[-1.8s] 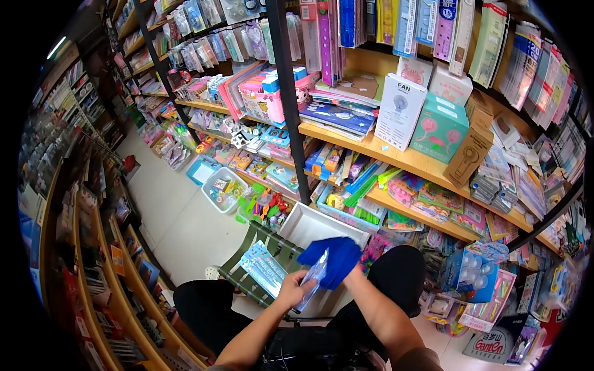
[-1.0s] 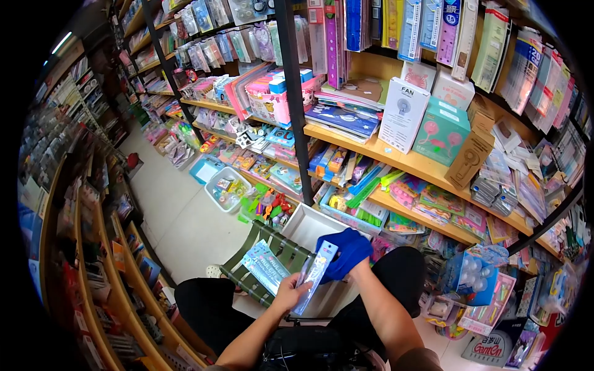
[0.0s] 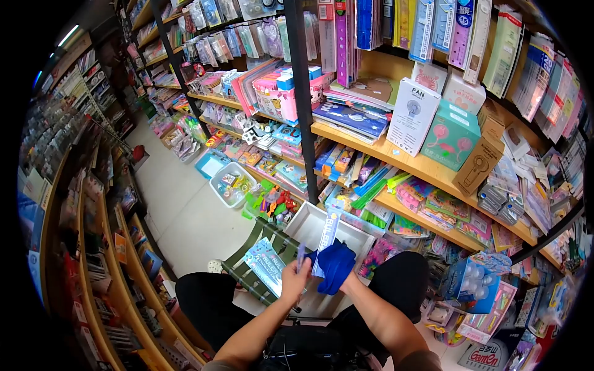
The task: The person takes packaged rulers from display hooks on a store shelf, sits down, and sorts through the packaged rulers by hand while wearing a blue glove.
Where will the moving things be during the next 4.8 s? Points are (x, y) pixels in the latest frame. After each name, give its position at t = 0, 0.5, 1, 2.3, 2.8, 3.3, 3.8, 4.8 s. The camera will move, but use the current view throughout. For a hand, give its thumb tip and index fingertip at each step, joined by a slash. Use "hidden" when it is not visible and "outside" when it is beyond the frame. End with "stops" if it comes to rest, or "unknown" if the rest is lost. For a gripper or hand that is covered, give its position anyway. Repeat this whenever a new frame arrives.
blue cloth: (335, 264) (319, 279) (323, 273) (345, 249) (323, 269) (315, 278) (317, 275) (321, 274)
bunch of packaged rulers: (300, 262) (276, 246) (272, 267) (293, 258) (292, 250) (264, 239) (248, 245) (300, 266)
light blue packaged ruler: hidden hidden (285, 271) (303, 268) (318, 270) (287, 249) hidden hidden
light blue packaged ruler: hidden hidden hidden hidden hidden hidden (276, 267) (311, 271)
left hand: (309, 261)/(310, 268) (279, 237)/(284, 237) (286, 268)/(269, 264) (310, 267)/(307, 261) (305, 253)/(303, 254) (280, 237)/(280, 238) (260, 243)/(252, 242) (311, 275)/(310, 264)
right hand: (321, 263)/(326, 261) (309, 276)/(309, 280) (319, 262)/(315, 263) (336, 245)/(328, 244) (314, 259)/(315, 260) (310, 271)/(306, 274) (309, 278)/(311, 278) (311, 266)/(308, 266)

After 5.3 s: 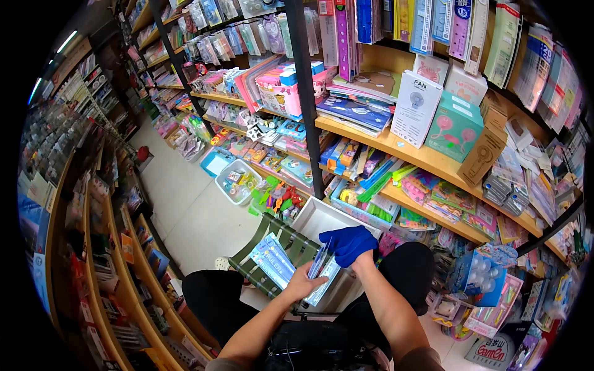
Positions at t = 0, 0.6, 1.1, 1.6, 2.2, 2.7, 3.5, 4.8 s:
blue cloth: (350, 244) (338, 256) (322, 271) (320, 270) (322, 267) (324, 267) (348, 245) (321, 269)
bunch of packaged rulers: (316, 265) (308, 261) (271, 233) (276, 244) (271, 262) (298, 263) (298, 268) (272, 249)
light blue packaged ruler: (324, 277) (327, 256) (294, 244) hidden hidden hidden hidden hidden
blue-purple packaged ruler: hidden hidden hidden hidden (288, 270) (309, 266) (312, 264) hidden
left hand: (327, 280)/(322, 271) (318, 264)/(314, 261) (287, 233)/(285, 232) (288, 240)/(290, 236) (282, 267)/(264, 263) (306, 267)/(303, 256) (312, 274)/(307, 264) (280, 247)/(282, 244)
right hand: (354, 231)/(347, 232) (331, 246)/(326, 245) (316, 268)/(313, 267) (312, 267)/(310, 269) (310, 267)/(310, 264) (312, 265)/(311, 261) (340, 238)/(334, 237) (313, 275)/(312, 274)

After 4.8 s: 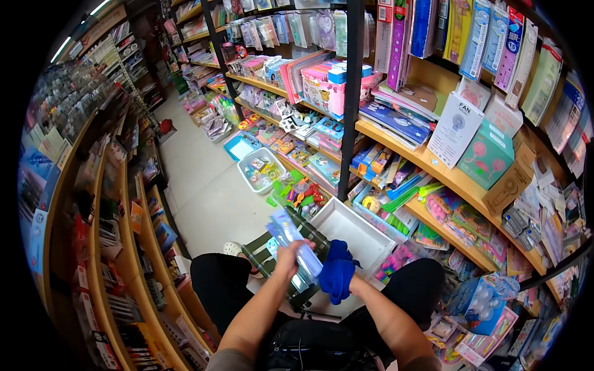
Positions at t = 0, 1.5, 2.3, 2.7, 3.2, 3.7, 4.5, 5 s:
blue cloth: (337, 271) (341, 270) (339, 271) (353, 263) (363, 253) stops
bunch of packaged rulers: (293, 244) (319, 255) (316, 247) (323, 260) (325, 268) (323, 272) (339, 280) (289, 265)
light blue packaged ruler: hidden (332, 260) (329, 247) (350, 237) (355, 251) (340, 277) hidden hidden
left hand: (301, 243)/(304, 240) (328, 259)/(323, 248) (327, 251)/(320, 244) (335, 270)/(330, 260) (333, 285)/(328, 278) (339, 278)/(338, 267) (350, 283)/(356, 277) (301, 265)/(294, 264)
right hand: (328, 276)/(327, 275) (329, 270)/(327, 262) (329, 269)/(328, 265) (345, 257)/(344, 257) (354, 249)/(353, 247) (353, 252)/(354, 247) (354, 250)/(352, 246) (358, 248)/(360, 245)

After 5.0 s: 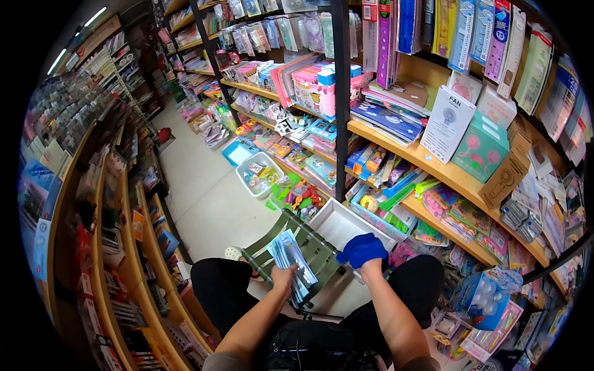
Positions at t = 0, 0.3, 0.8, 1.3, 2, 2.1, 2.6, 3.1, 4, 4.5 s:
blue cloth: (362, 250) (346, 266) (341, 272) (343, 265) (340, 271) (339, 271) (347, 267) (363, 251) (366, 253) (347, 264)
bunch of packaged rulers: (288, 267) (282, 262) (275, 259) (314, 262) (285, 242) (303, 250) (321, 266) (330, 281) (290, 266) (286, 262)
light blue packaged ruler: (296, 258) (296, 258) (296, 258) (332, 262) (301, 245) (316, 251) (338, 254) hidden hidden hidden
left hand: (299, 267)/(293, 266) (289, 268)/(278, 266) (285, 265)/(276, 261) (329, 262)/(326, 255) (300, 243)/(296, 237) (313, 254)/(308, 244) (334, 277)/(331, 263) (336, 293)/(333, 278) (299, 265)/(296, 264) (295, 267)/(282, 265)
right hand: (355, 248)/(356, 244) (335, 271)/(338, 270) (331, 280)/(335, 277) (331, 270)/(331, 267) (329, 274)/(327, 268) (328, 272)/(327, 266) (335, 266)/(341, 261) (356, 243)/(355, 243) (362, 242)/(362, 244) (338, 261)/(338, 259)

